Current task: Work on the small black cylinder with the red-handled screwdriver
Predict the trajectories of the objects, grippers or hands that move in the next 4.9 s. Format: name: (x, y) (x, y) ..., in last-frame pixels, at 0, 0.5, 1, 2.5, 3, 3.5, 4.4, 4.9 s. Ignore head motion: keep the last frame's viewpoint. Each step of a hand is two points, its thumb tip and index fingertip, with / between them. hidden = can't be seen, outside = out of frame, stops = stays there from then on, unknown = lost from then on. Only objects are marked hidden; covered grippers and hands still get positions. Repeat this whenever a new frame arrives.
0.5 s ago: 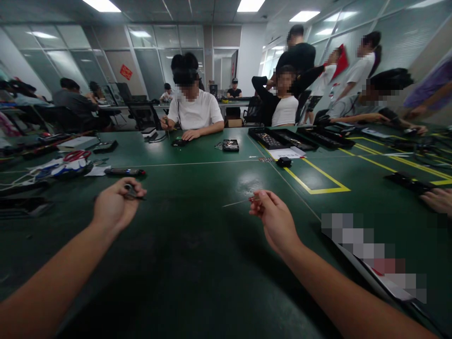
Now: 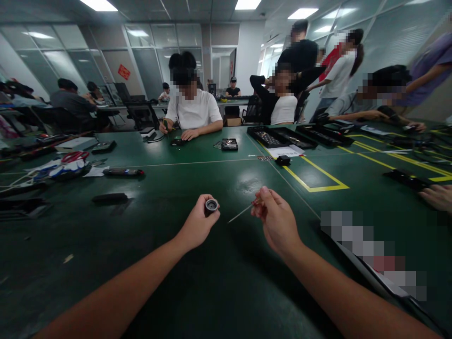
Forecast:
red-handled screwdriver: (252, 204) (244, 204) (242, 204) (240, 207) (245, 202) (241, 207) stops
small round metal end cap: (212, 204) (219, 210) stops
right hand: (261, 186)/(256, 196) (251, 196)/(247, 199) (249, 199)/(245, 201) (249, 202)/(244, 202) (255, 192)/(251, 196) (249, 199)/(244, 204) (255, 192)/(250, 198) (251, 196)/(246, 200)

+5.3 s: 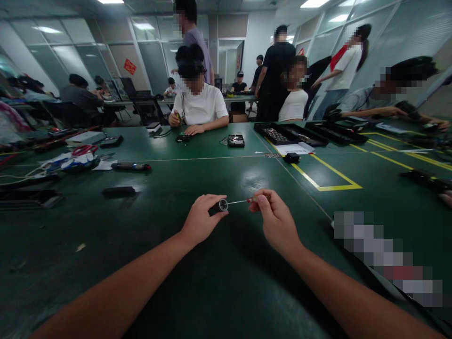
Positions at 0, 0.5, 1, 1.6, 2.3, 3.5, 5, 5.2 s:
small round metal end cap: (223, 205) (222, 205) (223, 207) (226, 207) (226, 205) (226, 207) (234, 213) (234, 213)

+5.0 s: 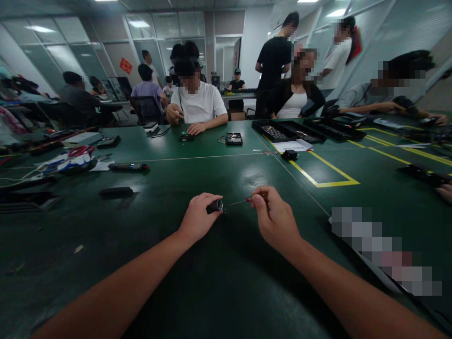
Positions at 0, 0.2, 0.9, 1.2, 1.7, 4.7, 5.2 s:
red-handled screwdriver: (248, 200) (250, 198) (259, 189) (257, 191) (255, 193) (250, 197) (250, 197)
small black cylinder: (215, 206) (213, 205) (191, 199) (180, 196) (163, 191) hidden hidden
small round metal end cap: (225, 210) (225, 210) (239, 212) hidden hidden hidden hidden
left hand: (219, 211)/(222, 198) (218, 209)/(221, 195) (239, 218)/(241, 208) (234, 218)/(234, 214) (170, 178)/(173, 183) unknown
right hand: (255, 196)/(252, 196) (257, 194)/(253, 194) (269, 186)/(265, 185) (266, 187)/(262, 186) (262, 189)/(258, 189) (254, 193)/(252, 192) (254, 193)/(252, 192)

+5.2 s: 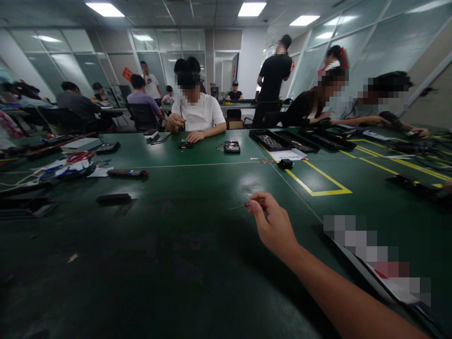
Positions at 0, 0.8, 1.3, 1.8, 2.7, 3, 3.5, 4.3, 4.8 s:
red-handled screwdriver: (247, 205) (248, 202) (266, 204) (248, 212) (245, 212) (246, 215) (246, 214) (247, 209) (250, 205)
small black cylinder: hidden (172, 198) (222, 220) (222, 219) (220, 218) (223, 220) (222, 219) (222, 219) (219, 216)
right hand: (251, 201)/(249, 200) (253, 198)/(250, 197) (276, 190)/(270, 196) (253, 207)/(251, 205) (253, 208)/(251, 200) (254, 206)/(246, 214) (253, 206)/(245, 211) (256, 201)/(250, 203) (260, 194)/(255, 199)

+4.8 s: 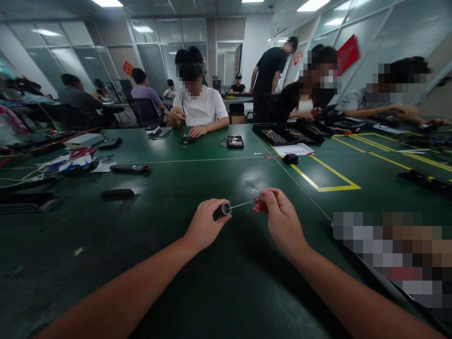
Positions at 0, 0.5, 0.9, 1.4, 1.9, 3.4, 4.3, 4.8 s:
right hand: (265, 189)/(259, 194) (259, 196)/(253, 200) (257, 200)/(252, 198) (260, 196)/(254, 195) (258, 197)/(254, 196) (257, 197)/(251, 200) (258, 193)/(253, 198) (260, 194)/(250, 198)

